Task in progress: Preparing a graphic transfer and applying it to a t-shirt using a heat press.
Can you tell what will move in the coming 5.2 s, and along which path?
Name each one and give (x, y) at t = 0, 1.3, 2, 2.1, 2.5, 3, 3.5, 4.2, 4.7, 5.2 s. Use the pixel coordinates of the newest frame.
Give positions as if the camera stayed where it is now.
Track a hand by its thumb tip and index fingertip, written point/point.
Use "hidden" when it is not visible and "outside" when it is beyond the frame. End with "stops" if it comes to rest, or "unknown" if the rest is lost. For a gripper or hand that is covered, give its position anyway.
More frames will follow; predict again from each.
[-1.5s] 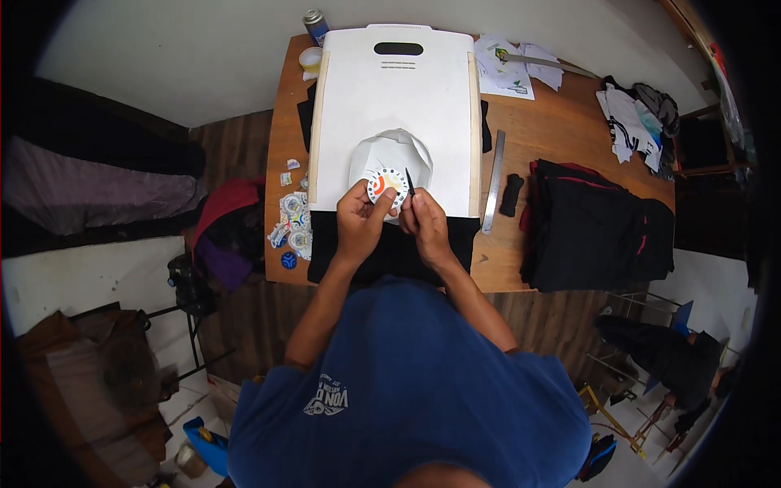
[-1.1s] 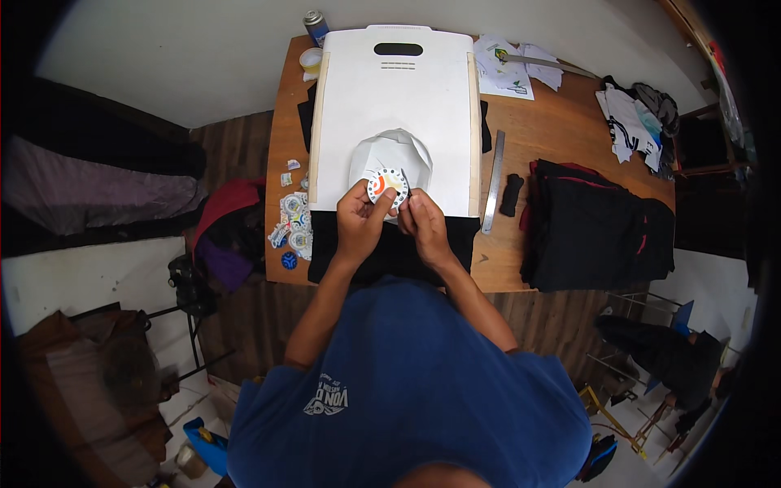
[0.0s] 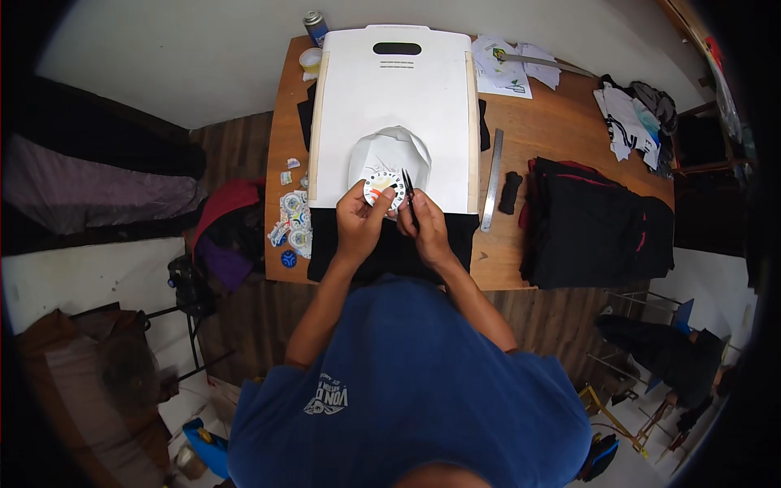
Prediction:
thread snips with blue handle: (409, 190) (406, 189) (405, 190) (410, 186) (413, 190) (432, 173) (415, 187) (414, 210) (408, 241) (425, 272)
round white logo patch: (384, 190) (385, 191) (384, 191) (384, 190) (384, 185) (394, 187) (393, 186) (304, 203) hidden hidden
left hand: (386, 187)/(388, 187) (388, 188)/(386, 191) (387, 189)/(386, 191) (386, 187)/(386, 188) (385, 181)/(387, 179) (395, 180)/(395, 182) (393, 180)/(395, 182) (301, 198)/(303, 195) (327, 232)/(314, 219) (357, 239)/(352, 221)
right hand: (417, 189)/(395, 203) (411, 189)/(394, 205) (411, 189)/(394, 205) (413, 187)/(396, 201) (398, 193)/(395, 192) (427, 173)/(414, 178) (424, 187)/(397, 197) (418, 213)/(406, 225) (407, 240)/(399, 250) (418, 270)/(416, 271)

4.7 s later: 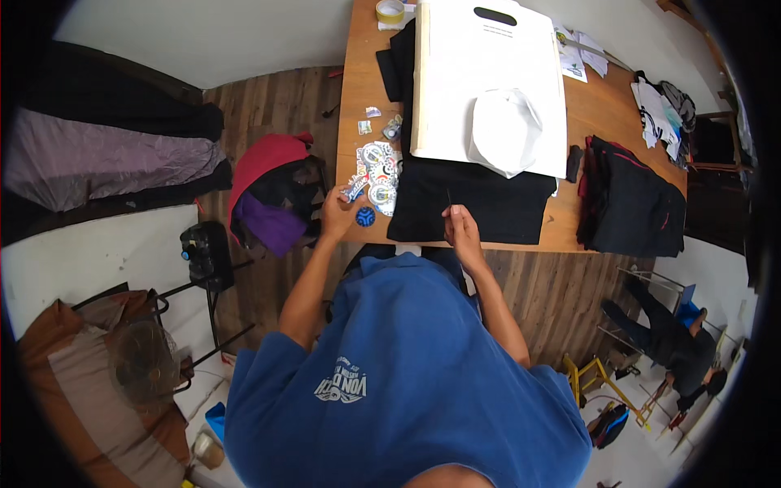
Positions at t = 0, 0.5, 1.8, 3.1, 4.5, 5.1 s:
thread snips with blue handle: (450, 204) (462, 236) (457, 244) (454, 245) (453, 221) (463, 181)
round white logo patch: hidden hidden hidden hidden (390, 158) (427, 170)
left hand: (358, 194)/(344, 181) (390, 201)/(386, 182) (383, 164)/(379, 142) (381, 189)/(379, 177) (375, 156)/(373, 153) (415, 165)/(418, 162)
right hand: (450, 203)/(441, 213) (456, 234)/(452, 235) (449, 238)/(448, 240) (443, 238)/(442, 242) (434, 211)/(440, 221) (429, 172)/(436, 183)

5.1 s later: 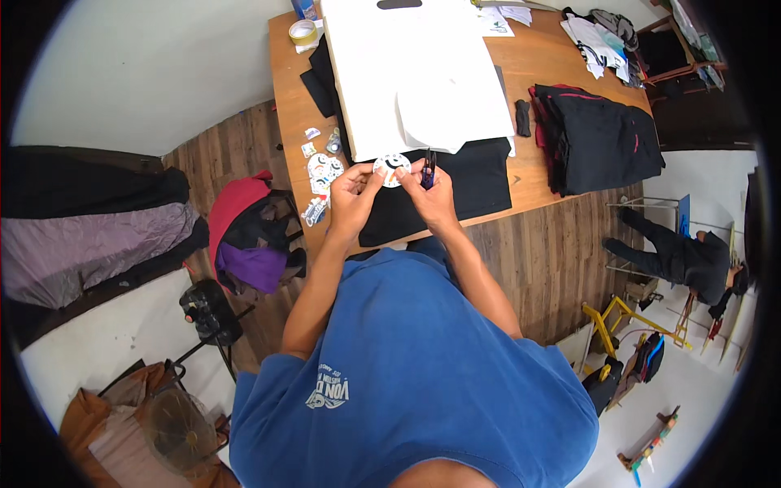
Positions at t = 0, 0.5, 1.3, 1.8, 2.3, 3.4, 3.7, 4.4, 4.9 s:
thread snips with blue handle: (430, 168) (446, 158) (430, 142) (429, 143) (427, 143) (425, 140) (425, 140) (426, 140) (434, 132)
round white logo patch: (392, 168) (407, 158) (405, 146) (407, 149) (406, 147) (407, 146) (406, 146) (406, 147) (410, 153)
left hand: (378, 167)/(381, 164) (400, 156)/(400, 155) (401, 147)/(401, 152) (404, 148)/(403, 156) (405, 144)/(402, 156) (406, 144)/(403, 156) (407, 144)/(404, 152) (406, 144)/(404, 152) (409, 153)/(406, 151)
right hand: (394, 170)/(404, 178) (413, 158)/(414, 162) (435, 145)/(420, 163) (436, 143)/(420, 165) (433, 142)/(420, 165) (432, 141)/(420, 163) (432, 141)/(422, 162) (432, 140)/(422, 161) (425, 137)/(419, 143)

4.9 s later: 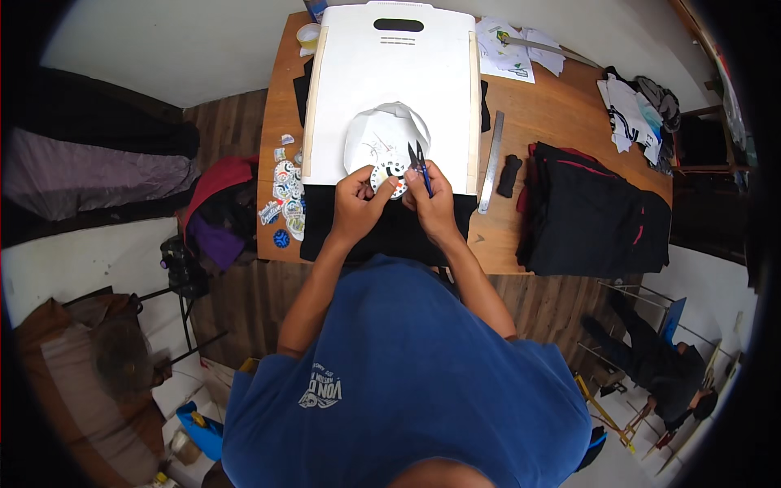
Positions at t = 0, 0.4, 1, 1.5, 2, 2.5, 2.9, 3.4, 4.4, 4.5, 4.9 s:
thread snips with blue handle: (420, 165) (428, 163) (410, 183) (415, 179) (408, 177) stops
round white logo patch: (389, 179) (390, 181) (385, 174) (377, 170) (384, 167) stops
left hand: (388, 178)/(388, 176) (390, 178)/(391, 174) (384, 172)/(383, 177) (375, 163)/(377, 170) (380, 161)/(385, 166) stops
right hand: (408, 167)/(403, 171) (413, 163)/(411, 172) (385, 183)/(389, 186) (409, 179)/(391, 183) (411, 183)/(389, 195) stops

